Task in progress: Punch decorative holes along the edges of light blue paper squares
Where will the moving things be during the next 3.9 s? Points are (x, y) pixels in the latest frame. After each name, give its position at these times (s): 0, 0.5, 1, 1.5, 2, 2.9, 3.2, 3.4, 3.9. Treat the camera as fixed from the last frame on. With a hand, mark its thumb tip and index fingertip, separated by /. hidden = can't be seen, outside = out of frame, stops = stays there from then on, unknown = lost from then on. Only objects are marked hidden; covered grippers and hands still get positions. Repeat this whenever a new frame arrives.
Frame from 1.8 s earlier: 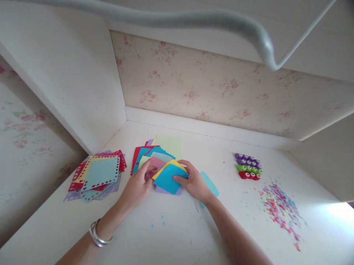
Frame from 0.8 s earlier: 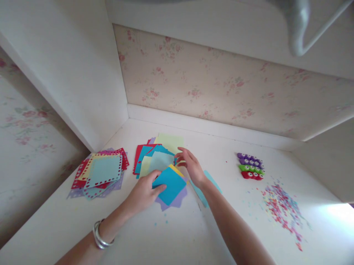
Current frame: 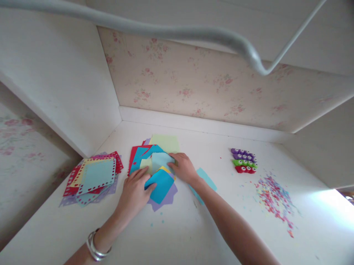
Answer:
stack of colored paper squares: (161, 187) (160, 188) (152, 191) (156, 192) (155, 187) (156, 190) (155, 189) (155, 189) (153, 186)
left hand: (153, 182)/(151, 181) (154, 184)/(153, 182) (146, 182)/(144, 179) (152, 185)/(152, 174) (150, 182)/(150, 170) (151, 182)/(147, 166) (150, 183)/(148, 178) (149, 181)/(149, 178) (147, 181)/(145, 174)
right hand: (169, 164)/(168, 155) (173, 160)/(166, 160) (166, 172)/(164, 170) (166, 171)/(167, 163) (168, 164)/(165, 160) (164, 162)/(162, 159) (163, 169)/(160, 164) (164, 166)/(161, 166) (164, 170)/(160, 165)

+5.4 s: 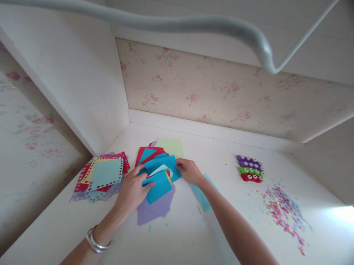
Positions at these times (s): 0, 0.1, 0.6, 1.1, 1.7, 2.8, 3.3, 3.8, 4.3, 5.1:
stack of colored paper squares: (158, 185) (158, 185) (158, 185) (162, 186) (166, 178) (162, 162) (163, 158) (159, 158) stops
light blue paper square: (204, 193) (204, 193) (204, 193) (204, 193) (204, 193) (204, 193) (208, 189) (177, 172) (159, 162) (159, 162)
cluster of purple, green and red craft punches: (251, 169) (251, 169) (251, 169) (251, 169) (251, 169) (251, 169) (251, 169) (251, 169) (251, 169) (229, 156)
red craft punch: (259, 179) (259, 179) (259, 179) (259, 179) (259, 179) (259, 179) (259, 179) (259, 179) (259, 179) (235, 165)
left hand: (152, 181)/(147, 183) (152, 181)/(148, 183) (151, 182)/(148, 180) (157, 182)/(157, 184) (159, 185)/(163, 187) (157, 155)/(153, 143) (178, 166)/(177, 158) unknown
right hand: (180, 168)/(174, 169) (181, 169)/(175, 170) (183, 173)/(175, 172) (183, 172)/(175, 170) (178, 168)/(177, 164) (190, 175)/(188, 159) (207, 190)/(206, 182) (235, 157)/(231, 157) (265, 160)/(264, 159) (241, 148)/(233, 149)

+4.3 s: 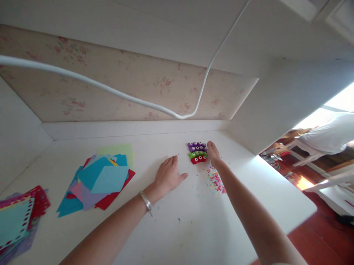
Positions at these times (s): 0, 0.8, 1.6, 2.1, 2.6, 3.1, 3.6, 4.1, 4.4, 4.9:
cluster of purple, green and red craft punches: (197, 152) (181, 146) (159, 144) (159, 144) (159, 143) stops
red craft punch: (204, 158) (185, 153) (165, 149) stops
purple craft punch: hidden (182, 136) (177, 132) (173, 136) (167, 136) (166, 136) (163, 136) stops
left hand: (185, 172)/(177, 156) (184, 153)/(177, 144) (158, 152)/(152, 140) (158, 152)/(152, 143) (157, 151)/(152, 142) (158, 151)/(152, 143) (159, 151)/(153, 143) (158, 150)/(153, 142) (159, 149)/(153, 144) (155, 194)/(156, 194)
right hand: (205, 142)/(206, 141) (187, 136)/(183, 139) (170, 134)/(168, 134) (173, 137)/(172, 134) (167, 137)/(163, 135) (169, 137)/(164, 133) (163, 150)/(169, 137) (162, 150)/(167, 140) (162, 149)/(170, 140) (169, 173)/(168, 181)

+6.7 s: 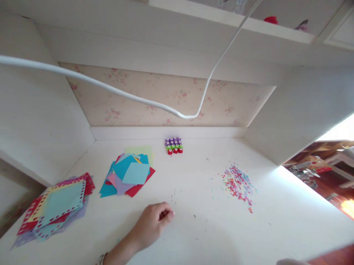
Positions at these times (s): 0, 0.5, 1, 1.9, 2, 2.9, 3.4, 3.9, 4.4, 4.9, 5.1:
light blue paper square: (137, 173) (137, 173) (138, 174) (173, 199) (173, 200) (178, 202) (181, 209) stops
red craft punch: (180, 150) (180, 150) (180, 150) (182, 155) (182, 160) (192, 185) (191, 186) (190, 189) stops
left hand: (173, 212)/(171, 221) (169, 208)/(168, 216) (143, 186)/(144, 178) (170, 217)/(173, 212) (171, 217)/(174, 212) (171, 197)/(172, 187) (172, 194)/(176, 191) (172, 194)/(174, 196) stops

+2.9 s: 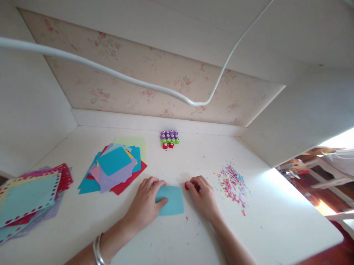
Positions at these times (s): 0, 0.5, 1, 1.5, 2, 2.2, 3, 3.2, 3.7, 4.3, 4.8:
light blue paper square: (170, 200) (172, 209) (170, 212) stops
red craft punch: (188, 185) (187, 187) (185, 190) (183, 189) (183, 189) (182, 190) stops
left hand: (163, 197)/(165, 186) (164, 194)/(169, 191) (164, 193)/(167, 196) stops
right hand: (189, 182)/(189, 186) (190, 182)/(187, 185) (187, 188)/(183, 187) (187, 188)/(183, 187) (188, 189)/(182, 185) (187, 189)/(182, 186) (186, 191)/(181, 187) (186, 191)/(181, 187) (186, 191)/(180, 187) (184, 191)/(180, 188) (183, 192)/(179, 189)

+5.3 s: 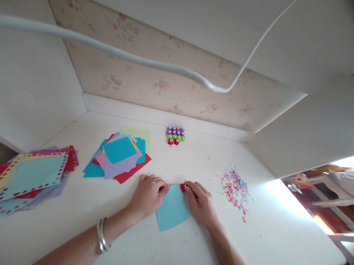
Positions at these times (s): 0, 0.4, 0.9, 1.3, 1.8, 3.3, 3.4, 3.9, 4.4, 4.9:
red craft punch: (184, 188) (184, 187) (184, 186) (181, 189) (181, 188) (180, 188) (180, 188) (180, 188) (183, 189) (175, 188)
left hand: (168, 185)/(169, 193) (167, 185)/(169, 193) (167, 184)/(169, 192) (169, 185)/(170, 189) (172, 219)/(175, 198) (173, 223)/(177, 202) (173, 223)/(177, 202) (173, 223)/(176, 203) (171, 193)/(184, 187) (174, 190)/(178, 191)
right hand: (188, 188)/(183, 186) (189, 188)/(184, 185) (189, 188)/(183, 185) (184, 189)/(180, 187) (185, 185)/(181, 186) (193, 150)/(185, 159) (189, 152)/(181, 161) (191, 157)/(185, 163) (169, 237)/(167, 219) (182, 231)/(175, 226)

